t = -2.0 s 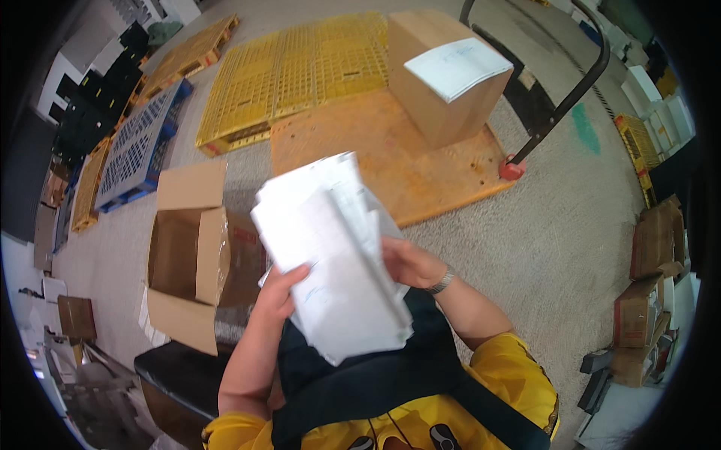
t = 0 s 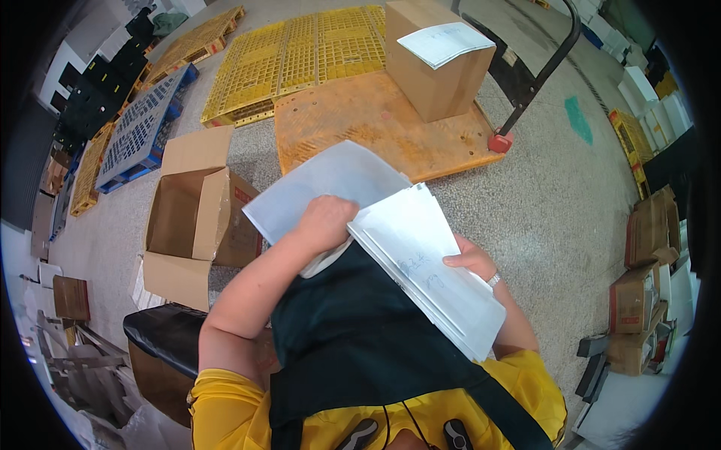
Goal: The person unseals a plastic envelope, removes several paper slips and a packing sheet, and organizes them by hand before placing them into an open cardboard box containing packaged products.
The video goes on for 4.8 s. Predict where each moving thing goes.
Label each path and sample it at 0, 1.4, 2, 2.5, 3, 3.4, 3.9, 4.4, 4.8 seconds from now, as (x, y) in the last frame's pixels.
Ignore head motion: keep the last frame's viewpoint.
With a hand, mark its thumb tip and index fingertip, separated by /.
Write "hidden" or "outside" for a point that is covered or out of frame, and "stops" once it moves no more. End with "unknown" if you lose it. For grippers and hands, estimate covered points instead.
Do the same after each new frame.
stack of white paper slips: (426, 268) (335, 177) (246, 221) hidden hidden hidden hidden hidden hidden
translucent plastic zip envelope: (321, 189) (342, 168) (237, 207) hidden hidden hidden hidden hidden hidden
cardboard box of packaged corn: (436, 65) (436, 65) (436, 65) (436, 65) (436, 65) (436, 65) (416, 44) (415, 50) (389, 64)
white packing sheet: (445, 44) (445, 44) (445, 44) (445, 44) (445, 44) (429, 28) (445, 19) (450, 27) (419, 26)
left hand: (344, 221)/(345, 215) (395, 210)/(390, 199) (245, 252)/(220, 234) unknown
right hand: (449, 261)/(433, 235) (369, 177)/(374, 160) (275, 171)/(265, 154) (298, 186)/(294, 183) (309, 135)/(306, 133) (426, 61)/(424, 73) (461, 41)/(464, 44) (473, 41)/(471, 43) (445, 31)/(440, 33)

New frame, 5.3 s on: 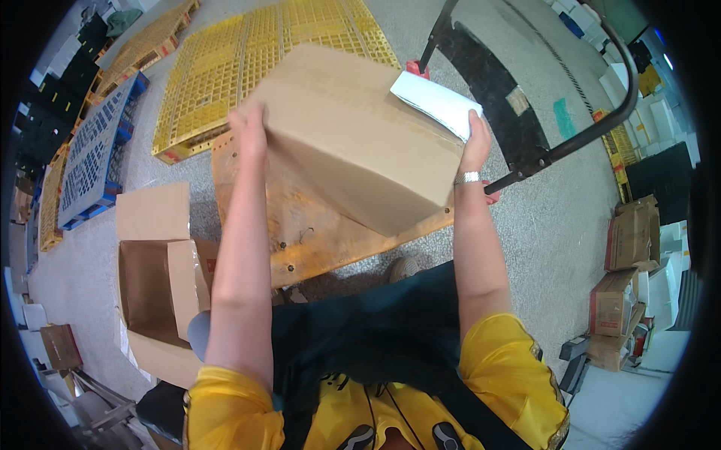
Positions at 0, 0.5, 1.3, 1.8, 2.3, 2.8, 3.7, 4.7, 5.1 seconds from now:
cardboard box of packaged corn: (355, 137) (359, 170) (350, 172) stops
white packing sheet: (436, 103) (460, 113) (421, 183) (421, 183) (421, 183) (421, 183) (421, 183) (367, 349) (377, 333)
small pink box cutter: hidden hidden hidden hidden hidden hidden (415, 376) (501, 268) (486, 141)
left hand: (259, 104)/(242, 106) (284, 228)/(249, 219) (375, 449)/(392, 438) (410, 444)/(425, 434) (419, 442)/(434, 432) (401, 440)/(416, 434) (365, 302)/(373, 279) (306, 355)/(292, 332) (268, 285)/(258, 272)
right hand: (473, 112)/(463, 110) (480, 102)/(464, 96) (387, 423)/(380, 420) (366, 423)/(356, 408) (396, 433)/(384, 421) (345, 413)/(338, 406) (421, 371)/(407, 371) (503, 269)/(496, 252) (481, 137)/(484, 134)

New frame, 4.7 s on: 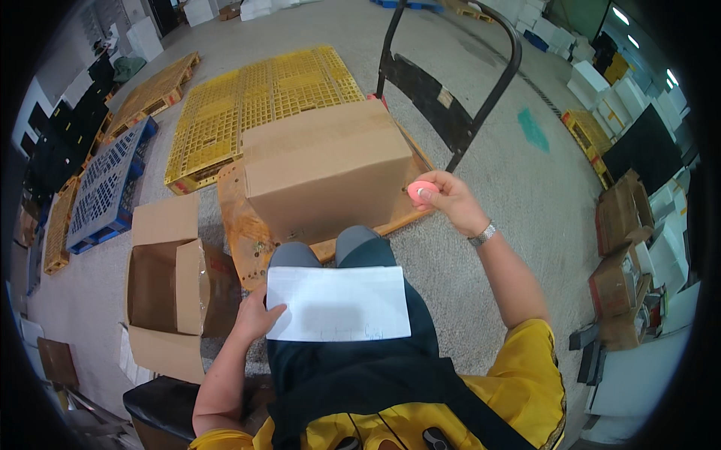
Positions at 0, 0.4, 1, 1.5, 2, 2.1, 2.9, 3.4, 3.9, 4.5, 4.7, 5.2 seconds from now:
white packing sheet: (338, 303) (352, 287) stops
small pink box cutter: (422, 192) (411, 127) (401, 120) (417, 119) (250, 151) (247, 157) (241, 154) (246, 161) (244, 156) (249, 149) (248, 137) (263, 146)
left hand: (284, 309)/(274, 290) (255, 236)/(248, 226) (259, 209)/(250, 192) (268, 212)/(255, 193) (276, 208)/(256, 190) (274, 210)/(253, 192) (269, 210)/(255, 193) stops
right hand: (421, 189)/(416, 183) (405, 124)/(410, 123) (396, 118)/(399, 115) (411, 119)/(414, 119) (255, 152)/(250, 150) (252, 156)/(248, 155) (247, 146)/(239, 154) (251, 157)/(247, 160) (247, 154)/(245, 149) (249, 144)/(249, 144) (248, 138)/(248, 135) (264, 151)/(263, 147)

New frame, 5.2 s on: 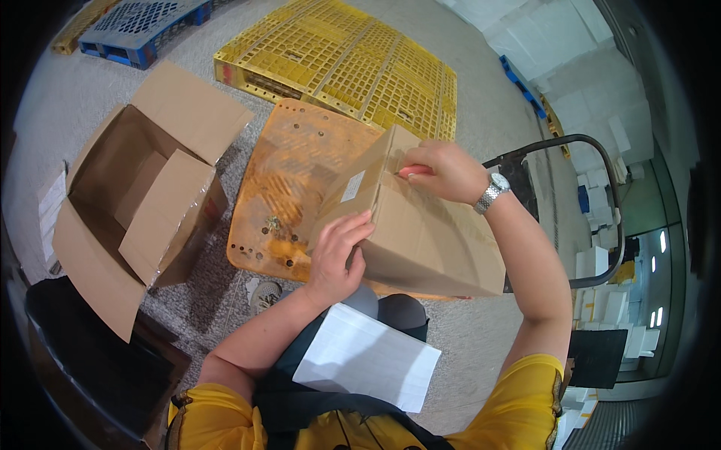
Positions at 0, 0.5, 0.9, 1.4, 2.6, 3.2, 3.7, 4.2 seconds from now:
cardboard box of packaged corn: (408, 219) (447, 231) (445, 230) (450, 233) (454, 236) (455, 237) (436, 231) (431, 228)
small pink box cutter: (413, 171) (512, 226) (509, 238) (508, 244) (498, 245) (516, 239) (494, 204) (504, 208)
left hand: (357, 249)/(369, 227) (380, 248)/(397, 219) (439, 277)/(467, 238) (434, 278)/(467, 241) stops
right hand: (410, 177)/(411, 171) (511, 225)/(514, 225) (513, 234)/(506, 237) (507, 240)/(504, 243) (497, 247)/(501, 245) (519, 239)/(513, 240) (490, 206)/(490, 210) (501, 207)/(499, 223)

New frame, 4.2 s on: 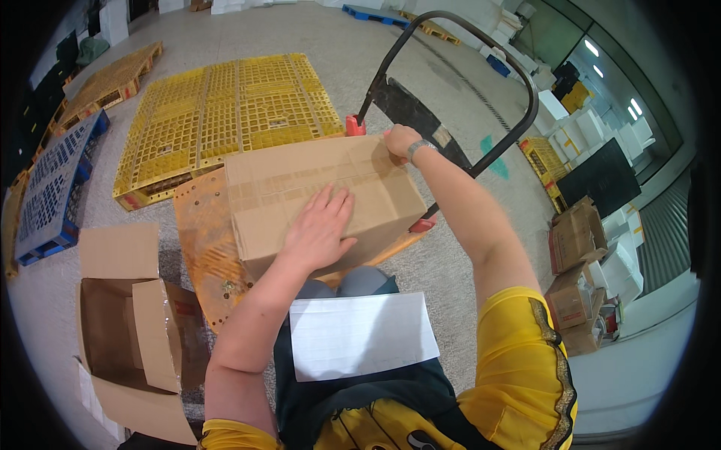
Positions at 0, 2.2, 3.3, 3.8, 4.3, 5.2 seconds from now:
cardboard box of packaged corn: (323, 202) (327, 197) (346, 232) (335, 214) (328, 196) (315, 198)
small pink box cutter: (386, 134) (402, 107) (407, 313) (373, 267) (356, 273) (320, 285)
left hand: (352, 238)/(350, 195) (342, 216)/(325, 173) (367, 310)/(364, 302) (277, 185)/(274, 148) (254, 155)/(250, 155) (218, 216)/(229, 212)
right hand: (382, 136)/(393, 149) (404, 103)/(395, 111) (408, 312)/(401, 310) (382, 272)/(376, 263) (383, 194)/(382, 181) (327, 287)/(328, 283)

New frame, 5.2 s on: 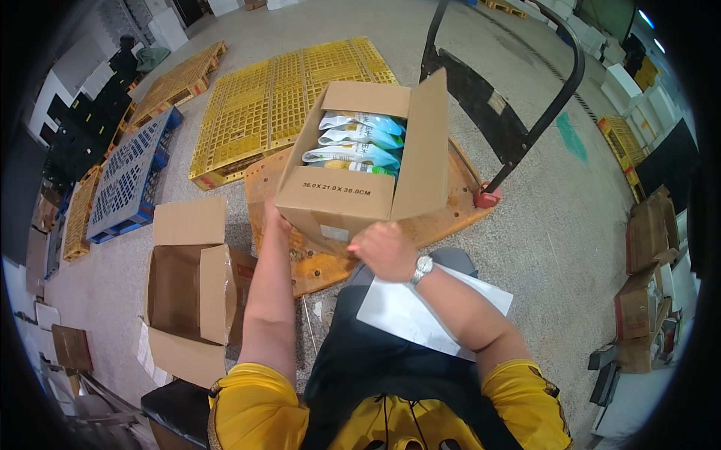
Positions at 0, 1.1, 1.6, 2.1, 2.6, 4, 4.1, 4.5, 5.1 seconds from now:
cardboard box of packaged corn: (363, 166) (362, 157) (357, 166) (346, 173) (337, 159) (339, 156) (340, 157) (344, 163) (341, 169)
small pink box cutter: (354, 246) (395, 197) (398, 195) (445, 180) (401, 212) (411, 196) (410, 196) (414, 197) (414, 202)
left hand: (278, 187)/(290, 184) (294, 166)/(289, 149) (308, 152)/(288, 114) (253, 160)/(241, 161) (263, 176)/(254, 149) (457, 102)/(442, 86) (477, 116)/(460, 100) (436, 109)/(430, 104) (399, 194)/(396, 192)
right hand: (361, 249)/(363, 245) (393, 198)/(395, 196) (395, 197)/(395, 193) (433, 183)/(433, 177) (401, 216)/(404, 213) (409, 199)/(408, 193) (410, 198)/(408, 193) (412, 198)/(405, 192) (410, 204)/(404, 200)

